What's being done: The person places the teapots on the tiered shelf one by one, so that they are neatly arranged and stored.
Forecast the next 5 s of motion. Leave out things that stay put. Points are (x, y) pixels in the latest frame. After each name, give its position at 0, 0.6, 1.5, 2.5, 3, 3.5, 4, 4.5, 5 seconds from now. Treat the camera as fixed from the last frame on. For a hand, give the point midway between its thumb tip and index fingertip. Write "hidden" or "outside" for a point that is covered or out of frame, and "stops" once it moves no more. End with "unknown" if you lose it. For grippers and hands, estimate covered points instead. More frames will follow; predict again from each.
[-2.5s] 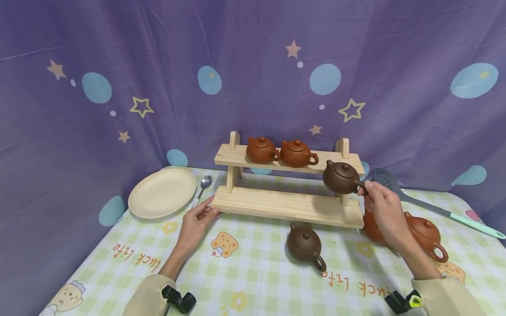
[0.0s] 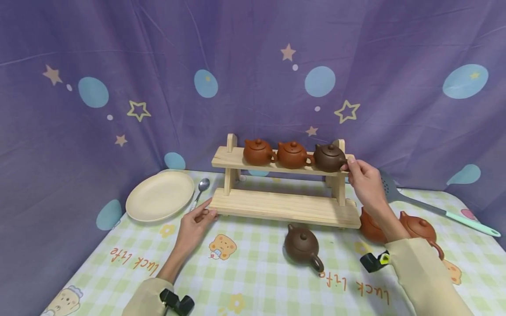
right hand: (340, 164) (343, 160) (351, 177) (339, 217) (331, 236) (321, 248) (313, 259) (309, 264) (311, 263)

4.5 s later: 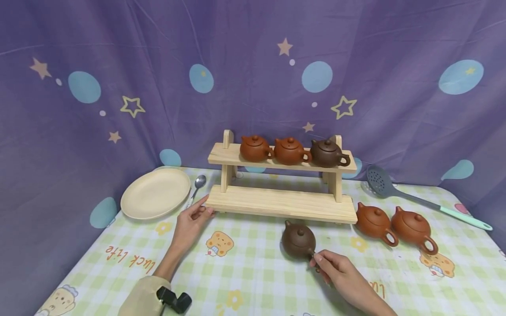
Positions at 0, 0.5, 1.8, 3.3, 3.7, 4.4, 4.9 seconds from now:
round dark brown clay teapot: (299, 241) (299, 240) (299, 241) (279, 221) (274, 216) (264, 209) (260, 203)
right hand: (306, 259) (308, 259) (312, 253) (294, 234) (289, 229) (277, 222) (271, 216)

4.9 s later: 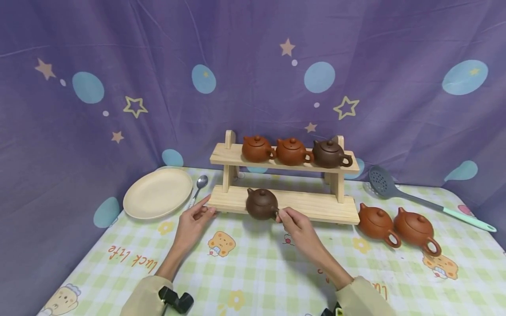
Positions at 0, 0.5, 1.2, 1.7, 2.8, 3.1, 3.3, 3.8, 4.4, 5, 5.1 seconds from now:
round dark brown clay teapot: (262, 204) (259, 201) (256, 197) stops
right hand: (273, 217) (268, 214) (262, 212) (260, 210) (272, 210) (285, 213) (295, 216) (329, 220) (370, 224) (396, 232) (397, 233)

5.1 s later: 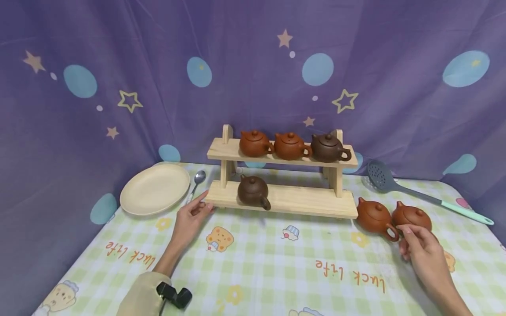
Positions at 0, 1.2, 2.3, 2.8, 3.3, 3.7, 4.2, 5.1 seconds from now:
reddish-brown clay teapot: (373, 216) (374, 217) (375, 217) (377, 214) (377, 213) (376, 209) (365, 208) (337, 204)
right hand: (395, 227) (385, 232) (390, 232) (392, 231) (393, 231) (393, 229) (382, 226) (352, 219)

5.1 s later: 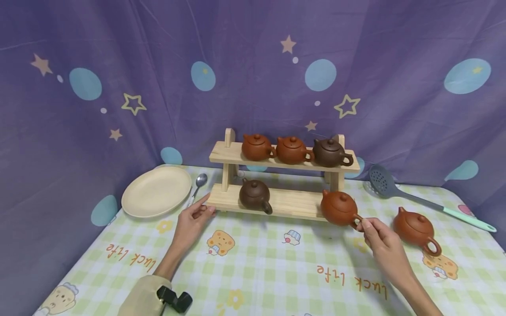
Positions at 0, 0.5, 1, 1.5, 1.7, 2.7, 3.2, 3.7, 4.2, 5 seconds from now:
reddish-brown clay teapot: (339, 208) (326, 206) (314, 203) (304, 203) (301, 204) (294, 200) stops
right hand: (354, 224) (340, 220) (328, 217) (317, 216) (314, 217) (304, 213) (302, 212) (303, 210) (327, 213) (387, 225)

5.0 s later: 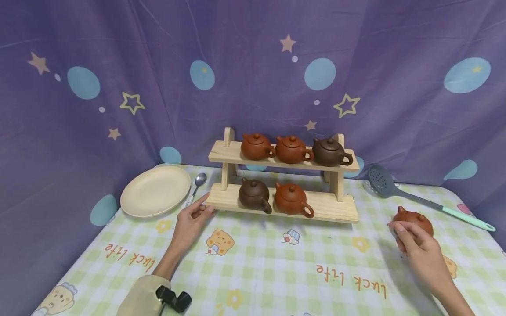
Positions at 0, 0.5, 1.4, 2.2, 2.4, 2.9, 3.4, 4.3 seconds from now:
reddish-brown clay teapot: (414, 224) (414, 224) (414, 224) (413, 227) (413, 227) (413, 228) (411, 227) (395, 223)
right hand: (387, 225) (415, 237) (438, 241) (426, 243) (426, 245) (426, 244) (427, 244) (411, 241)

